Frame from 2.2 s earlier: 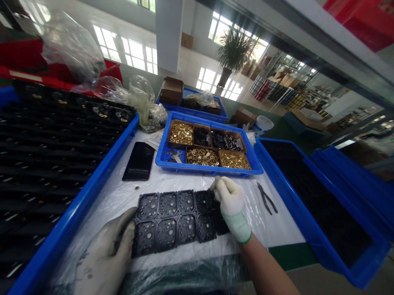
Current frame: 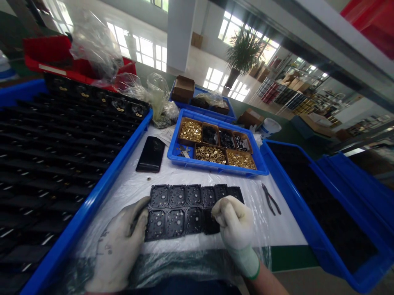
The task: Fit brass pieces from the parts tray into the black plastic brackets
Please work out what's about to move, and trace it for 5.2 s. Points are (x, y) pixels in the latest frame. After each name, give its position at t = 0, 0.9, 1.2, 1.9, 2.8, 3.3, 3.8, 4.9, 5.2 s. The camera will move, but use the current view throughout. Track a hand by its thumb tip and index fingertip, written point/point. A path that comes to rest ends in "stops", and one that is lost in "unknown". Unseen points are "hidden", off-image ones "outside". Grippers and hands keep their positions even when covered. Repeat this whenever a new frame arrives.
yellow-handled screwdriver: (217, 216) (209, 223) (209, 223) (189, 207) (182, 217) (197, 211) (195, 187) (168, 184) (174, 185)
right hand: (216, 197)/(209, 214) (212, 212)/(205, 229) (216, 215)/(208, 231) (194, 197)/(191, 215) (186, 206)/(182, 227) (200, 196)/(191, 216) (195, 165)/(191, 183) (172, 168)/(172, 187) (171, 166)/(170, 185)

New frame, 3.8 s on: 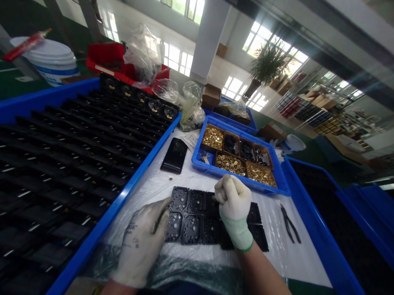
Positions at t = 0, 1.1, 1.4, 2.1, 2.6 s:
yellow-handled screwdriver: (219, 196) (194, 188) (200, 190) (186, 199) (187, 191)
right hand: (222, 174)/(213, 190) (200, 173)/(196, 191) (200, 171)/(195, 189) (187, 184)/(188, 204) (190, 169)/(185, 189)

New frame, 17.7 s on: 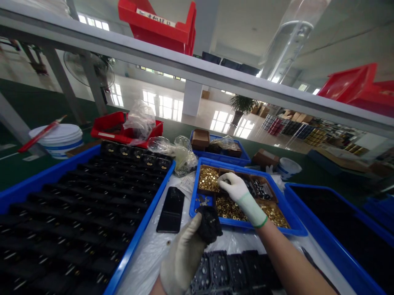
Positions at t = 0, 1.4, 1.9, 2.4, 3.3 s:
black plastic bracket: (209, 224) hidden (213, 226) (217, 225) (219, 238)
small brass piece: (218, 180) (208, 226) (213, 225) (217, 223) hidden
brass ring piece: hidden hidden (226, 199) (232, 210) (224, 246)
right hand: (220, 183)/(217, 185) (215, 229)/(208, 231) (229, 202)/(226, 201) (233, 211)/(228, 208) (226, 248)/(226, 249)

